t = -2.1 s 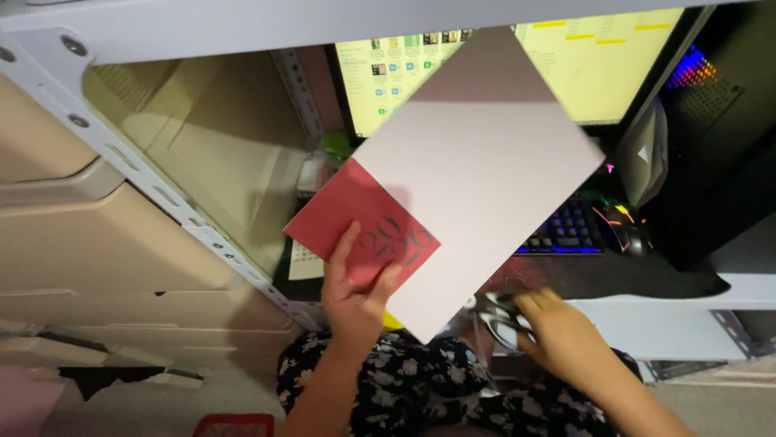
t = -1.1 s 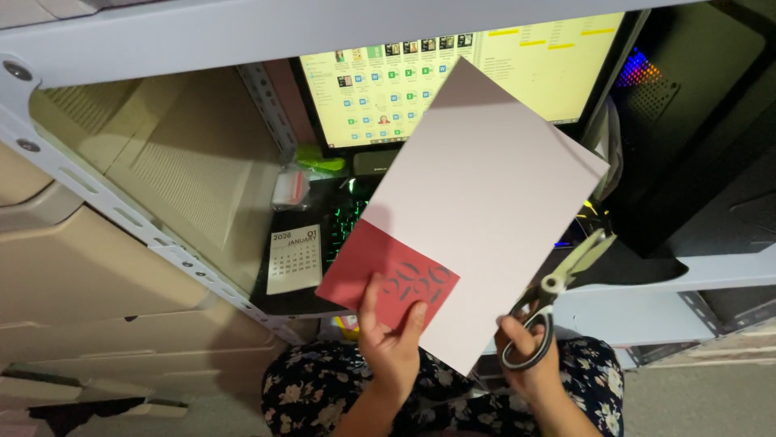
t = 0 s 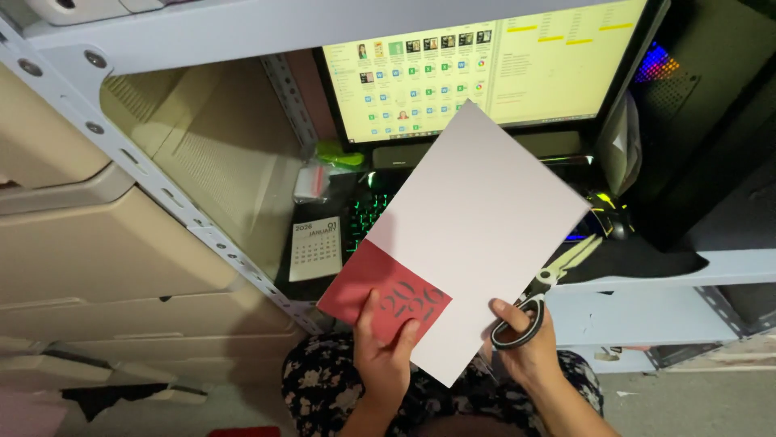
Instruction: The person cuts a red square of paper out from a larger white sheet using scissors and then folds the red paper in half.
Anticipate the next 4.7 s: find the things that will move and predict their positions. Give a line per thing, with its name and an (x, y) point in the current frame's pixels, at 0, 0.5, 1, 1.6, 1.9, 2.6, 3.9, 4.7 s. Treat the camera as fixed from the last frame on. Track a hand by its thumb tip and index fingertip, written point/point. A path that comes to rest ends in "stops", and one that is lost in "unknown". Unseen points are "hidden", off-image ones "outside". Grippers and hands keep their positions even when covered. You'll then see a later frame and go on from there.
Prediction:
white paper sheet: (475, 237) (475, 240) (475, 240) (479, 242) (472, 242) (459, 240) (417, 203) (417, 209)
red 2026 paper card: (384, 296) (393, 311) (423, 291) (413, 290) (403, 285) (394, 295) (382, 259) (408, 267)
black and white scissors: (541, 285) (563, 277) (596, 272) (585, 265) (572, 270) (548, 252) (534, 263) (534, 263)
left hand: (411, 323)/(373, 297) (366, 320)/(357, 250) (381, 292)/(377, 292) (377, 306)/(371, 307) (369, 302)/(358, 291) (384, 308)/(379, 296) (383, 266)/(366, 251) (383, 286)/(384, 280)
right hand: (492, 303)/(505, 333) (505, 303)/(540, 303) (529, 290)/(556, 264) (528, 273)/(553, 256) (516, 285)/(544, 263) (508, 281)/(528, 247) (471, 249)/(475, 235) (483, 254)/(471, 242)

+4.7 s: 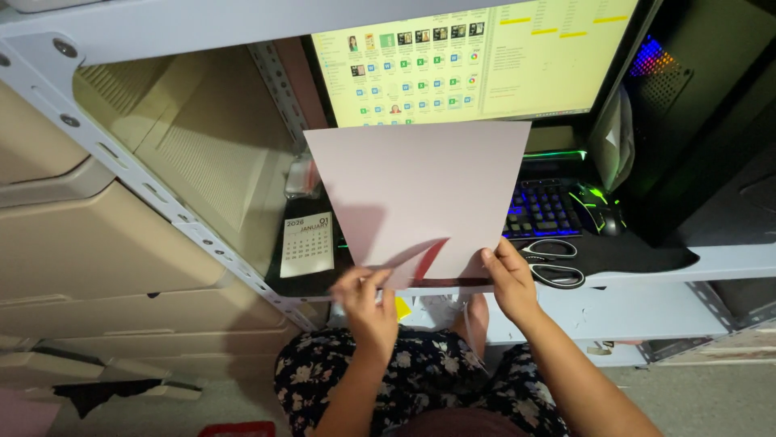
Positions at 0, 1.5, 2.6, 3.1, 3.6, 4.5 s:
white paper sheet: (422, 204) (429, 165) (481, 291) (483, 289) (486, 290) (517, 290)
red 2026 paper card: (412, 263) (439, 261) (402, 290) (405, 284) (405, 289) (425, 301)
left hand: (387, 282)/(389, 277) (415, 282)/(403, 263) (370, 301)/(358, 281) (376, 302)/(367, 285) (366, 302)/(351, 275) (371, 314)/(371, 290)
right hand: (489, 250)/(477, 238) (476, 268)/(486, 266) (536, 348)/(557, 360) (532, 361)/(546, 337) (540, 362)/(553, 340) (577, 354)/(590, 325)

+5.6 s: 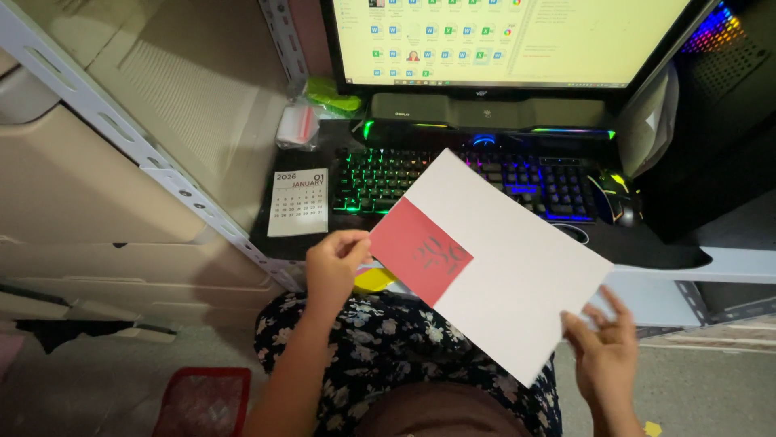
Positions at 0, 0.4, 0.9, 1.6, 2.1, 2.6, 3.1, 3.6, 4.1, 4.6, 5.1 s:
white paper sheet: (491, 261) (484, 255) (482, 260) (485, 260) (486, 261) (486, 258) (480, 257) (437, 275) (445, 300) (441, 308) (446, 304)
red 2026 paper card: (420, 251) (413, 243) (415, 245) (415, 244) (415, 243) (413, 242) (410, 243) (389, 256) (407, 267) (415, 281) (432, 264)
left hand: (366, 243)/(371, 238) (365, 234)/(365, 224) (365, 232)/(367, 224) (366, 232)/(368, 223) (364, 231)/(367, 222) (364, 232)/(366, 222) (363, 237)/(364, 226) (354, 239)/(342, 212) (385, 239)/(375, 228) (395, 244)/(394, 233) (395, 261)/(393, 242)
right hand: (572, 319)/(601, 288) (450, 237)/(458, 224) (410, 215)/(418, 215) (413, 213)/(419, 215) (413, 213)/(418, 214) (411, 212)/(419, 213) (407, 209)/(405, 183) (400, 219)/(385, 215) (429, 225)/(417, 223) (421, 235)/(414, 225) (448, 205)/(446, 208)

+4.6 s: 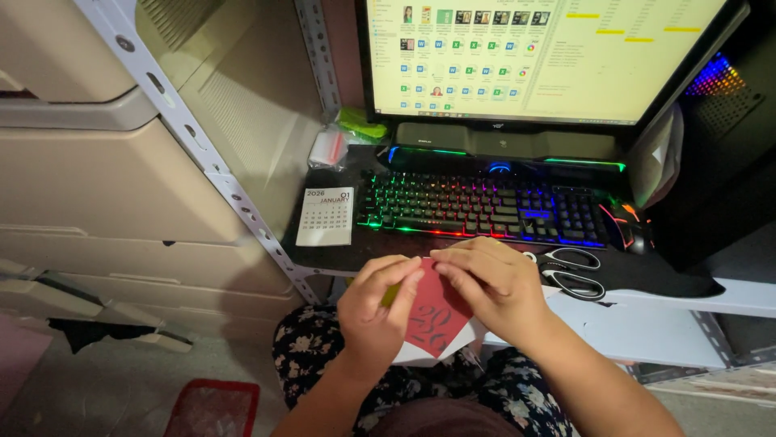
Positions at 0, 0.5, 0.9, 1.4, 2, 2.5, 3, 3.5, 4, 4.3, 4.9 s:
white paper sheet: (458, 337) (463, 334) (455, 351) (447, 350) (450, 348) (456, 353) (472, 344) (493, 341) (487, 275) (473, 278) (475, 283)
red 2026 paper card: (434, 310) (451, 294) (453, 290) (455, 291) (454, 294) (460, 295) (462, 290) (470, 290) (447, 241) (430, 241) (430, 243)
left hand: (417, 274)/(417, 263) (415, 289)/(414, 272) (409, 301)/(405, 283) (419, 302)/(414, 288) (431, 275)/(429, 271) (439, 271)/(435, 265) (437, 272)/(448, 273) (437, 315)/(468, 274) (433, 283)/(438, 232) (421, 278)/(420, 227) (420, 278)/(419, 228)
right hand: (442, 266)/(436, 257) (468, 240)/(466, 243) (474, 233)/(472, 237) (475, 231)/(474, 240) (474, 237)/(471, 243) (476, 233)/(475, 233) (467, 236)/(468, 232) (465, 234)/(468, 226) (470, 282)/(480, 284) (448, 273)/(451, 277) (445, 275)/(448, 280)

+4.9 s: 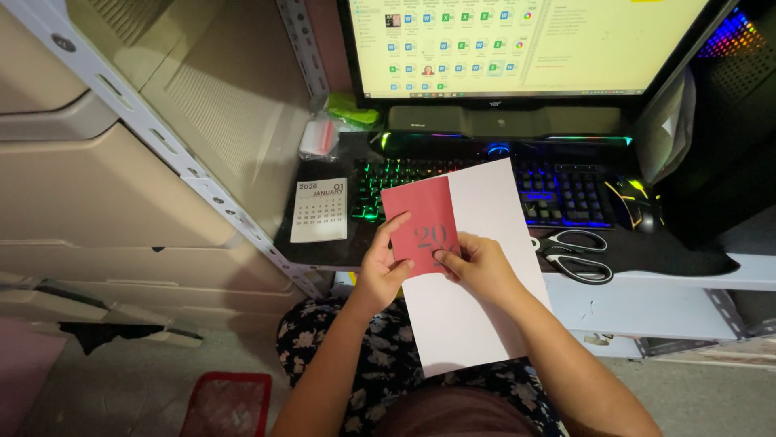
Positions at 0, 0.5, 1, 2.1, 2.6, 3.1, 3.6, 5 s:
white paper sheet: (468, 265) (467, 261) (480, 273) (483, 292) (482, 297) (484, 299) stops
red 2026 paper card: (421, 227) (420, 226) (438, 249) (444, 270) (443, 275) stops
left hand: (412, 263)/(408, 213) (412, 263)/(410, 213) (421, 283)/(428, 238) (415, 232)/(406, 212) (411, 235)/(408, 219) (414, 242)/(409, 233) (412, 242)/(410, 239) (405, 244)/(405, 236)
right hand: (438, 258)/(441, 263) (441, 252)/(446, 246) (442, 208)/(445, 204) (454, 222)/(447, 219) (459, 227)/(446, 220) (460, 230)/(447, 224) (459, 234)/(446, 229) (455, 237)/(441, 229)

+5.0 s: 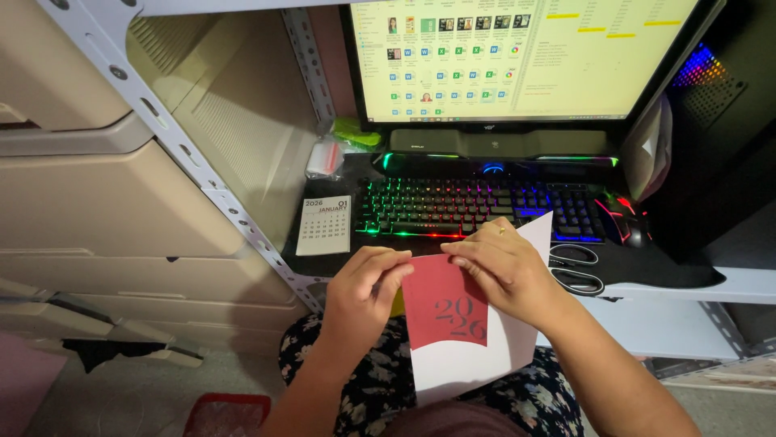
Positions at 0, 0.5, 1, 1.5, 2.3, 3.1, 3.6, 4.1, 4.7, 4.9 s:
white paper sheet: (487, 319) (474, 312) (472, 319) (471, 309) (454, 313) (444, 306) (444, 327) (440, 329) (439, 321) (439, 321)
red 2026 paper card: (444, 300) (435, 297) (430, 297) (433, 284) (442, 267) (472, 267) (474, 282) stops
left hand: (408, 265)/(408, 258) (399, 259)/(404, 254) (392, 259)/(409, 256) (402, 258)/(417, 256) (424, 282)/(429, 253) (420, 272)/(419, 256) (438, 278)/(433, 263) (425, 287)/(428, 262) (410, 276)/(408, 276) (412, 276)/(410, 275)
right hand: (455, 258)/(442, 251) (462, 255)/(450, 248) (467, 254)/(453, 255) (471, 245)/(457, 241) (489, 226)/(470, 227) (511, 239)/(504, 230) (521, 255)/(512, 248) stops

